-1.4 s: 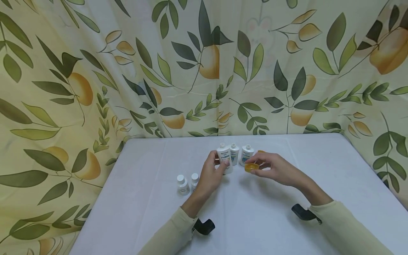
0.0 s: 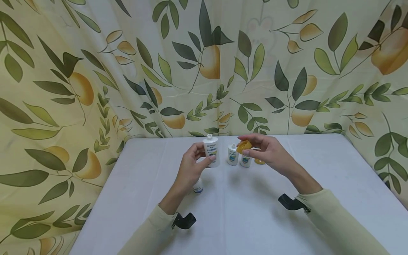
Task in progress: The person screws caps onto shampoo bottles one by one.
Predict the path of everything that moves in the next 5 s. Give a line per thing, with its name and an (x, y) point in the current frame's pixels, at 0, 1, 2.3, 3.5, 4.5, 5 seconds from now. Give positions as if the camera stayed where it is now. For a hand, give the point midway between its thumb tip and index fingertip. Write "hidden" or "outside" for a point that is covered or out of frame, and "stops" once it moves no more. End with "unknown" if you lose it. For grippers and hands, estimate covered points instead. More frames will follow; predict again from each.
white shampoo bottle: (212, 152) (224, 156) (228, 159) (226, 157) stops
yellow bottle cap: (244, 147) (235, 140) (231, 144) (228, 142) (226, 143) (224, 142)
left hand: (220, 151) (232, 158) (235, 158) (234, 157) stops
right hand: (248, 145) (240, 142) (237, 146) (237, 145) stops

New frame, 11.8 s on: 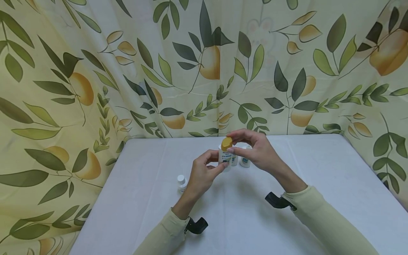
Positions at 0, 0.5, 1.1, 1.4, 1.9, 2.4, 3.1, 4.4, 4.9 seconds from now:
right hand: (236, 143) (236, 144) (236, 144) (236, 145) (236, 145) (235, 145) (234, 146) (231, 146) (229, 151)

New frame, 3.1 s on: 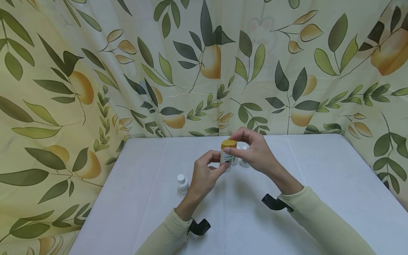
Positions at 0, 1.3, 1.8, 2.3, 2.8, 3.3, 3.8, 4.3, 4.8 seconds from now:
white shampoo bottle: (228, 159) (226, 157) (223, 161) (220, 165) (218, 169) (217, 173) (214, 176) (214, 179) (214, 182)
yellow bottle cap: (229, 145) (227, 144) (224, 149) (220, 153) (218, 158) (217, 163) (215, 166) (215, 169) (214, 171)
left hand: (235, 160) (233, 159) (230, 156) (227, 159) (225, 164) (223, 169) (222, 171) (223, 173) (222, 176)
right hand: (235, 146) (232, 146) (229, 150) (225, 154) (224, 159) (223, 164) (221, 166) (221, 169) (220, 172)

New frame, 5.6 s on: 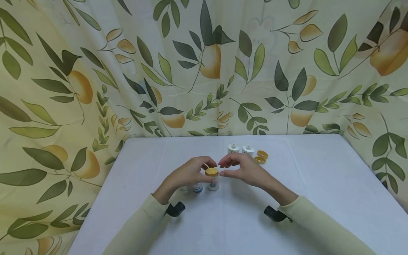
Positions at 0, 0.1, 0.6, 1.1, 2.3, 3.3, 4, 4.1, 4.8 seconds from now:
white shampoo bottle: (233, 151) (233, 151) (233, 151) (233, 151) (233, 151) (235, 154) (229, 145) (227, 143) (219, 141)
left hand: (224, 174) (225, 170) (226, 156) (229, 147) (239, 143) (241, 150) (235, 141) (234, 139) (226, 133)
right hand: (227, 170) (229, 168) (249, 154) (262, 150) (268, 158) (265, 159) (265, 161) (265, 161) (266, 158)

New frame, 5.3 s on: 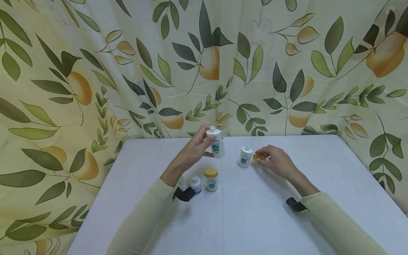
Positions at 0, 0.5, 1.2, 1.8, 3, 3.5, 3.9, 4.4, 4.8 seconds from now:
white shampoo bottle: (216, 142) (214, 141) (210, 140) (208, 145) (218, 152) (222, 153) stops
yellow bottle cap: (259, 157) (260, 153) (259, 144) (255, 142) (243, 139) (238, 135) (232, 134) (229, 135) (228, 137)
left hand: (222, 132) (221, 132) (218, 139) (216, 145) (226, 152) (229, 153) (232, 154) stops
right hand: (264, 158) (265, 153) (264, 143) (259, 142) (249, 140) (243, 138) (240, 136) (237, 137) (236, 138)

